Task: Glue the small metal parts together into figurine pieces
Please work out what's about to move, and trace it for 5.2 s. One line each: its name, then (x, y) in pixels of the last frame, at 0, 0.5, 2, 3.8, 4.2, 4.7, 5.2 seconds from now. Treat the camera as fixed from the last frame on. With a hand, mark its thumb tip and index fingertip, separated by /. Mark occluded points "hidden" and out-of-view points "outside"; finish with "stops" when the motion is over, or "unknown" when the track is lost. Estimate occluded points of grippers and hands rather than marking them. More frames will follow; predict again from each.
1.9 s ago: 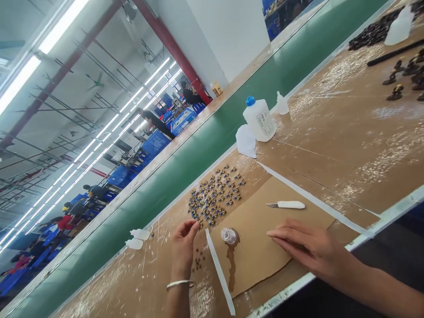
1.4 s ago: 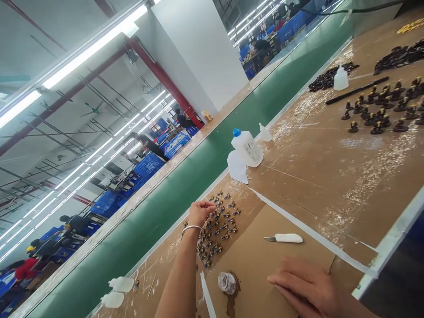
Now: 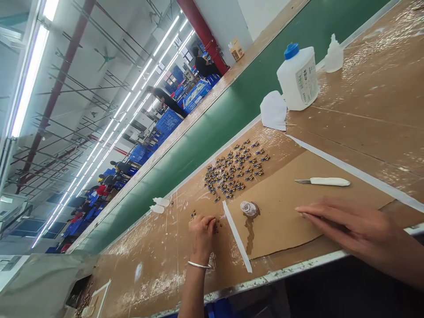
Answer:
small black and gold figurine: hidden hidden (180, 243) hidden (180, 248) (202, 246) (227, 229)
left hand: (213, 219)/(216, 221) (220, 240)/(226, 238) (217, 262)/(226, 251) unknown

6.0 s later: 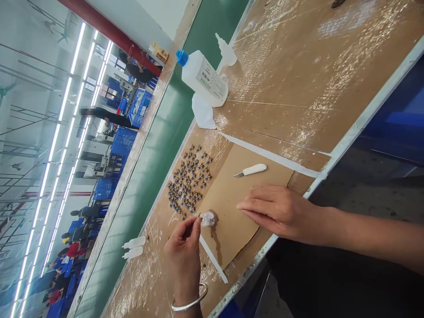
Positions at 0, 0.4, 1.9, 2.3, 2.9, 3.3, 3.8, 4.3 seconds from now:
small black and gold figurine: (199, 217) (201, 216) hidden hidden (201, 267) (201, 267) (198, 271) (199, 271)
right hand: (248, 212)/(240, 211) (248, 211)/(240, 210) (251, 214)/(239, 215) (250, 215)/(239, 216) (251, 215)/(240, 215) (246, 264)/(235, 265) (222, 290)/(216, 279) (224, 294)/(218, 281)

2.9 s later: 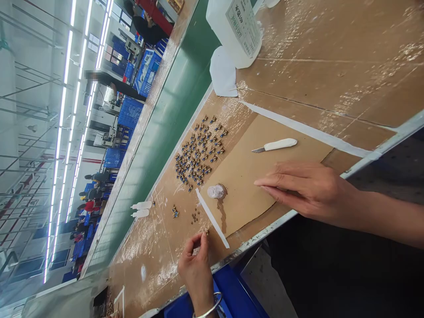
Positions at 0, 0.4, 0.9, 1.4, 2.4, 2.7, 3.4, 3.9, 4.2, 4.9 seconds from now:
small black and gold figurine: (205, 231) (206, 231) (206, 231) (207, 232) (206, 232) (206, 231) (208, 235) (208, 235) (204, 238) (207, 191)
left hand: (205, 233)/(204, 235) (206, 233)/(204, 235) (206, 234)/(207, 235) (205, 233)/(207, 235) (204, 234)/(207, 234) (206, 233)/(207, 235) (207, 239)/(208, 237) (207, 239)/(209, 237) (201, 242)/(201, 239) (207, 193)/(206, 194)
right hand: (270, 189)/(257, 189) (255, 234)/(244, 234) (222, 253)/(217, 244) (224, 256)/(220, 245) (223, 255)/(219, 245) (222, 255)/(219, 246) (225, 253)/(217, 247) (225, 252)/(217, 244) (224, 250)/(219, 245) (223, 253)/(219, 247)

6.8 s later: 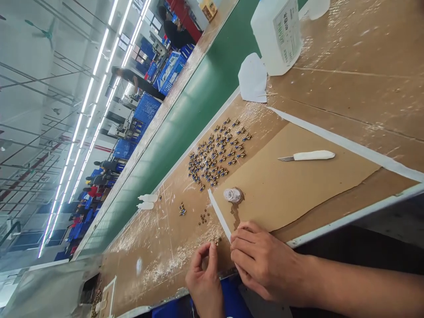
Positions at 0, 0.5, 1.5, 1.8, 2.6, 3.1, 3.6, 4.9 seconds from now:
small black and gold figurine: (215, 242) (216, 241) hidden hidden (230, 285) (248, 298) (252, 302) (264, 315)
tiny brown round base: (220, 239) (220, 239) hidden hidden (236, 281) (252, 290) (254, 292) (262, 302)
left hand: (215, 245)/(211, 245) (216, 241)/(214, 243) (220, 237)/(220, 241) (219, 235)/(220, 241) (227, 293)/(230, 293) (243, 303)/(244, 306) (246, 304)/(248, 311) unknown
right hand: (239, 264)/(237, 263) (238, 265)/(239, 264) (239, 265)/(240, 263) (239, 265)/(239, 263) (241, 287)/(233, 287) (259, 298)/(249, 299) (265, 299)/(254, 305) (269, 304)/(258, 306)

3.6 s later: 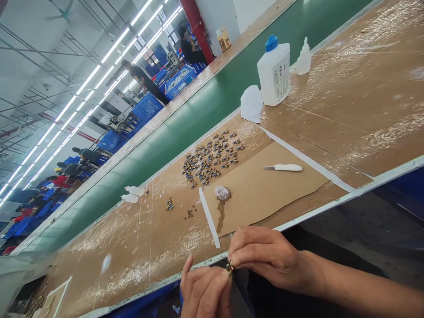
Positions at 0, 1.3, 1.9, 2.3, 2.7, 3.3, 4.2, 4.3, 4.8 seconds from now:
small black and gold figurine: (230, 268) (238, 276) (238, 272) (233, 267) (226, 265) (228, 264) (228, 260) (228, 261) (226, 266)
tiny brown round base: (231, 263) (237, 271) (237, 267) (232, 263) (229, 262) (229, 262) (226, 258) (227, 258) (226, 263)
right hand: (241, 264)/(232, 267) (243, 268)/(234, 270) (242, 262)/(234, 267) (238, 261)/(231, 263) (232, 262)/(228, 263) (234, 263)/(230, 264) (234, 258)/(226, 259) (234, 258)/(227, 259) (231, 262)/(227, 264)

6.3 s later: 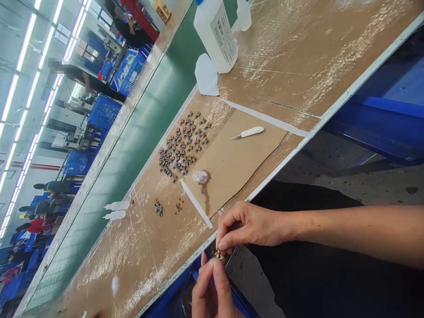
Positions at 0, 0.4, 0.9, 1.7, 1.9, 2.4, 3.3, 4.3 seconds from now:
tiny brown round base: (220, 251) (218, 242) (219, 244) (221, 244) (219, 246) (219, 251) (224, 252) (218, 246)
left hand: (215, 259)/(205, 263) (217, 250)/(212, 251) (217, 253)/(214, 252) (219, 254)/(212, 254) (213, 254)/(211, 249) (215, 253)/(212, 246) (217, 255)/(216, 250) (197, 259)/(198, 245)
right hand: (220, 250)/(220, 253) (217, 243)/(219, 247) (220, 245)/(217, 245) (223, 243)/(219, 244) (222, 248)/(216, 248) (223, 254)/(216, 251) (227, 256)/(219, 254) (220, 248)/(212, 253)

